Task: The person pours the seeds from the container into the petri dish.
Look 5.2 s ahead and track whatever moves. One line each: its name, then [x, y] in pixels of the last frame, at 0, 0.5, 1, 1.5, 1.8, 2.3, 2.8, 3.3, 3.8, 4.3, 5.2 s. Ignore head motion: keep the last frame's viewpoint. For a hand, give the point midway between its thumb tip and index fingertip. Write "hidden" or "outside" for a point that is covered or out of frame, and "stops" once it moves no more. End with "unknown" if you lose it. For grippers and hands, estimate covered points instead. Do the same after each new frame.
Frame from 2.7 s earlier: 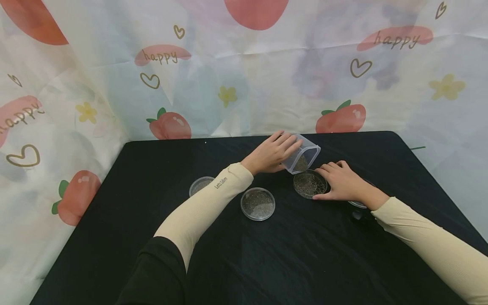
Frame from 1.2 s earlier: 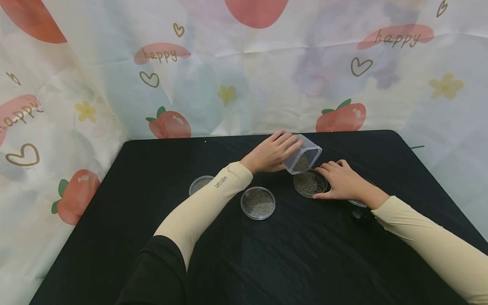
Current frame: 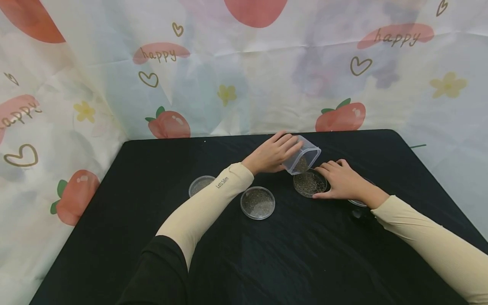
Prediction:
clear plastic seed container: [301, 155] [301, 155] [298, 156] [282, 145] [270, 149] [261, 152] stops
clear petri dish lid: [361, 192] [361, 192] [361, 192] [361, 192] [361, 192] [361, 192] [361, 192] [361, 192] [361, 192] [359, 190] [343, 186]
left hand: [303, 155] [302, 155] [299, 153] [285, 145] [273, 149] [264, 153] [262, 148] [299, 159] [309, 174] [308, 180] [309, 179]
right hand: [322, 183] [322, 183] [322, 183] [322, 183] [322, 183] [322, 183] [322, 183] [322, 183] [339, 181] [363, 190] [352, 184]

